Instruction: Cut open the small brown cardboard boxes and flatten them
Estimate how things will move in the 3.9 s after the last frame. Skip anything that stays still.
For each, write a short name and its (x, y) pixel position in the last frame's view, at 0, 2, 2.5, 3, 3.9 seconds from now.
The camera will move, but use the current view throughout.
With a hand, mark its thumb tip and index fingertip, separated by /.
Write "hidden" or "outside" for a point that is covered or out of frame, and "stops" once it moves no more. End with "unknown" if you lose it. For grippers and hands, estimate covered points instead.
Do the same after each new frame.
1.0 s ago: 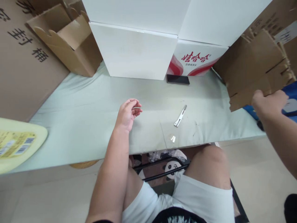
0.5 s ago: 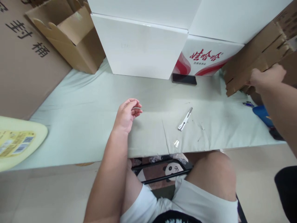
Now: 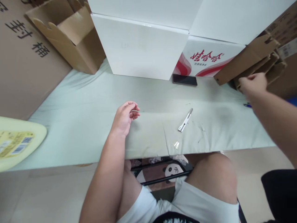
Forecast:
small brown cardboard box: (73, 37) (128, 123) (156, 111) (177, 110) (150, 114)

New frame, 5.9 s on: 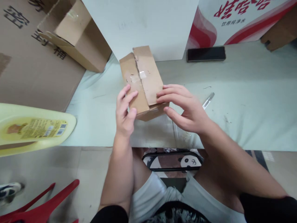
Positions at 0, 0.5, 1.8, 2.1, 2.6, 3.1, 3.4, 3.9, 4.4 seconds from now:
small brown cardboard box: (144, 84) (146, 85) (177, 93) stops
white utility knife: (208, 101) (208, 101) (246, 66) (238, 73) (236, 78) (218, 85) (224, 87) (226, 83) (221, 70)
left hand: (131, 110)/(133, 93) (137, 110)/(139, 93) (178, 134)/(174, 109) stops
right hand: (163, 109)/(155, 106) (190, 101)/(194, 97) (232, 68)/(230, 64) (197, 86)/(203, 81) (189, 89)/(199, 73) (182, 90)/(184, 82) (182, 91)/(184, 84) (187, 87)/(184, 84) (184, 91)/(189, 97)

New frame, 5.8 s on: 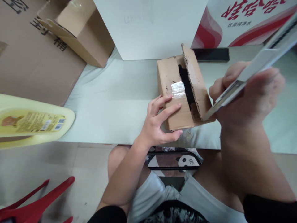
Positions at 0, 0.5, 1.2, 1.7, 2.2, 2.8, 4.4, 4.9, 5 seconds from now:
small brown cardboard box: (183, 91) (184, 91) (181, 88) (172, 83) (157, 75) (159, 75) (168, 84) (161, 101) (160, 101)
white utility knife: (253, 68) (262, 56) (199, 96) stops
left hand: (182, 134)/(181, 106) (182, 134)/(179, 106) (176, 130)/(172, 102) (171, 126)/(157, 95) (124, 94)/(127, 94) (128, 99)/(129, 97) (117, 97)/(114, 98) unknown
right hand: (269, 67)/(220, 88) (264, 45)/(237, 71) (200, 81)/(199, 77) (174, 113)/(174, 78) (188, 89)/(187, 73) (199, 75)/(191, 72) (201, 81)/(193, 72) (207, 90)/(191, 80) (206, 89)/(192, 82)

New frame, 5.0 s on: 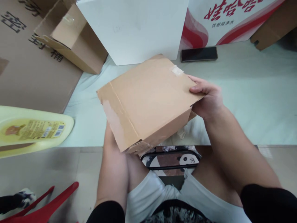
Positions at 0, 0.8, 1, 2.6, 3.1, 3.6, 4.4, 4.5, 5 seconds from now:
small brown cardboard box: (148, 102) (150, 102) (155, 112) hidden hidden outside stops
right hand: (189, 89)/(177, 82) (178, 89)/(179, 77) (176, 93)/(180, 85) unknown

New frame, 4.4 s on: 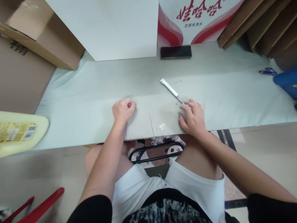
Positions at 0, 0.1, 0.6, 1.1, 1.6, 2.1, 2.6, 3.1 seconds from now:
brown cardboard box with taped flap: (42, 32) (42, 32) (42, 32) (42, 32) (42, 32) (42, 32) (42, 32) (41, 52)
left hand: (131, 103)/(127, 109) (131, 104)/(127, 109) (132, 104)/(130, 109) (134, 102)/(132, 108) (134, 103)/(133, 109) (129, 101)/(130, 107) (70, 46)/(68, 42) (34, 24)/(27, 11)
right hand: (181, 114)/(180, 107) (181, 115)/(179, 108) (180, 116)/(178, 110) (182, 115)/(178, 111) (180, 117)/(177, 117) (133, 99)/(131, 94) stops

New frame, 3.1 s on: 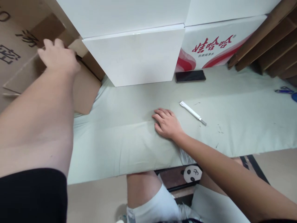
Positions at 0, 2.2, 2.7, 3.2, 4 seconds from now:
brown cardboard box with taped flap: (74, 84) hidden hidden (146, 87) (197, 154)
right hand: (156, 123)/(153, 117) (160, 119)/(160, 116) stops

